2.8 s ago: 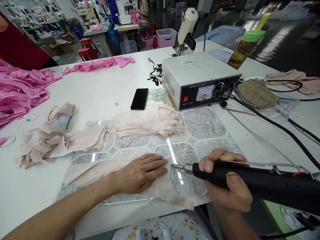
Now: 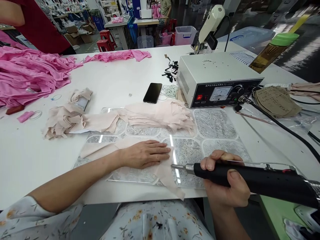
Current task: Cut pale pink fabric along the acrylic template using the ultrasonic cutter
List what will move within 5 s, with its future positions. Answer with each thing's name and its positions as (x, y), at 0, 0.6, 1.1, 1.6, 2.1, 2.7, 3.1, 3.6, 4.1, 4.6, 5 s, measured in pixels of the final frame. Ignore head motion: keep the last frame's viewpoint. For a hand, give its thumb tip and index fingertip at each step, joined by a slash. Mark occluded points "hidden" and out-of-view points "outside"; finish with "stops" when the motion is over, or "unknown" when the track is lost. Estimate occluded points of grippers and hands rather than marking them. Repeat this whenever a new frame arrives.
black handheld ultrasonic cutter: (251, 179) (246, 178) (240, 178) (243, 179) (248, 179) (244, 177) (240, 174) (240, 175) (242, 178) (257, 191) (261, 197)
left hand: (160, 163)/(171, 158) (157, 171)/(170, 165) (157, 174)/(168, 166) (158, 178)/(170, 165) (158, 178)/(169, 167) (158, 178)/(169, 166) (158, 178)/(169, 167) (158, 178)/(170, 167) (158, 178)/(169, 166) (156, 172)/(167, 161) (160, 186)/(168, 172)
right hand: (228, 170)/(224, 162) (227, 170)/(221, 160) (225, 174)/(218, 163) (224, 173)/(216, 162) (233, 175)/(228, 163) (225, 168)/(221, 158) (219, 166)/(217, 158) (223, 168)/(219, 161) (219, 167)/(216, 162) (244, 184)/(236, 174) (248, 193)/(238, 179)

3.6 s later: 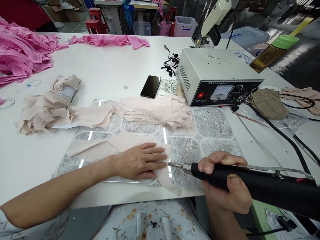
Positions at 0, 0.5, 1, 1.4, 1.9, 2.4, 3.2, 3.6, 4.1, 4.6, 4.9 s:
black handheld ultrasonic cutter: (250, 182) (253, 185) (266, 198) (270, 204) (275, 209) (271, 208) (268, 210) (265, 207) (257, 201) (249, 193) (251, 192)
left hand: (156, 179)/(168, 167) (156, 179)/(167, 166) (154, 173)/(165, 161) (158, 188)/(167, 173) (158, 187)/(168, 170) (158, 188)/(167, 172) (159, 190)/(167, 173) stops
right hand: (231, 173)/(226, 165) (226, 172)/(223, 166) (251, 190)/(242, 178) (256, 199)/(244, 185) (258, 201)/(246, 187) (258, 202)/(246, 187) (258, 206)/(245, 190) (257, 206)/(246, 190) (259, 201)/(245, 189) (244, 191)/(236, 180) (239, 188)/(232, 176)

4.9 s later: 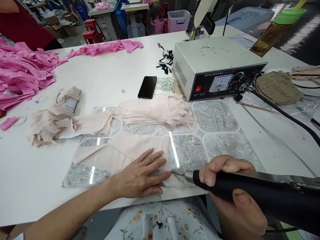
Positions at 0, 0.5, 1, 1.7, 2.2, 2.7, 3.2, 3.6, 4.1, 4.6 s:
black handheld ultrasonic cutter: (253, 190) (250, 188) (242, 183) (243, 182) (243, 181) (241, 181) (240, 179) (238, 175) (238, 172) (241, 170)
right hand: (239, 186)/(231, 173) (235, 186)/(229, 176) (229, 180)/(224, 170) (231, 179)/(224, 167) (232, 179)/(225, 166) (230, 179)/(223, 166) (221, 174)/(218, 168) (222, 171)/(218, 162) (220, 168)/(217, 159) (219, 163)/(218, 157)

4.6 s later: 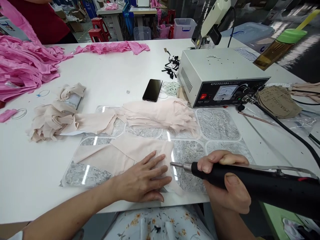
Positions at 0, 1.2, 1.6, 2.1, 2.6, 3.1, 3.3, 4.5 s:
black handheld ultrasonic cutter: (250, 181) (257, 180) stops
pale pink fabric piece: (128, 154) (144, 162) (138, 163) (130, 157) (119, 165) (116, 160) (119, 161) (152, 115)
left hand: (163, 202)/(171, 181) (141, 146)/(143, 141) (141, 150)/(142, 144) (144, 173)/(151, 155) (105, 151)/(114, 154) (104, 153)/(101, 148) (110, 155)/(108, 153) (148, 113)/(148, 109)
right hand: (228, 173)/(227, 166) (192, 194)/(190, 188) (170, 183)/(168, 174) (172, 172)/(172, 174) (158, 158)/(163, 163) (136, 147)/(138, 140) (135, 150)/(140, 152) (165, 122)/(168, 118)

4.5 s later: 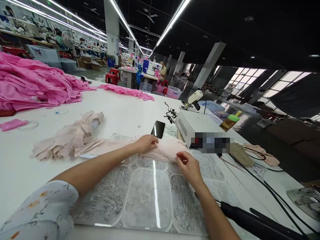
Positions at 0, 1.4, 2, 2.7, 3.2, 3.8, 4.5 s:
black handheld ultrasonic cutter: (253, 222) (253, 222) (253, 222) (253, 222) (260, 229) outside (261, 225)
pale pink fabric piece: hidden (158, 205) (158, 206) (164, 200) (159, 199) (158, 200) (156, 200)
left hand: (159, 147)/(158, 143) (149, 207)/(145, 212) (150, 206)/(159, 191) (161, 198)/(171, 193) (170, 201)/(182, 197) stops
right hand: (174, 156)/(175, 153) (190, 215)/(178, 212) (185, 200)/(179, 196) (204, 214)/(198, 201) unknown

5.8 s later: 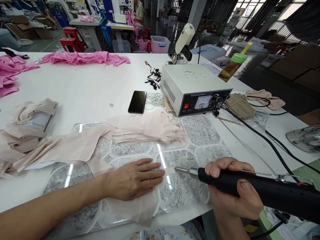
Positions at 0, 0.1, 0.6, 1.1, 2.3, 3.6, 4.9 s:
black handheld ultrasonic cutter: (256, 188) (256, 188) (248, 185) (244, 184) (245, 190) (242, 194) (242, 194)
left hand: (152, 189)/(166, 182) (152, 189)/(166, 182) (153, 191)/(164, 183) (153, 191)/(164, 182) (153, 191)/(163, 182) (140, 201)/(148, 192) (142, 196)/(148, 184)
right hand: (240, 179)/(232, 171) (239, 179)/(232, 172) (234, 182)/(225, 173) (223, 178)/(217, 170) (230, 187)/(221, 179) (241, 196)/(235, 184) (248, 199)/(239, 184)

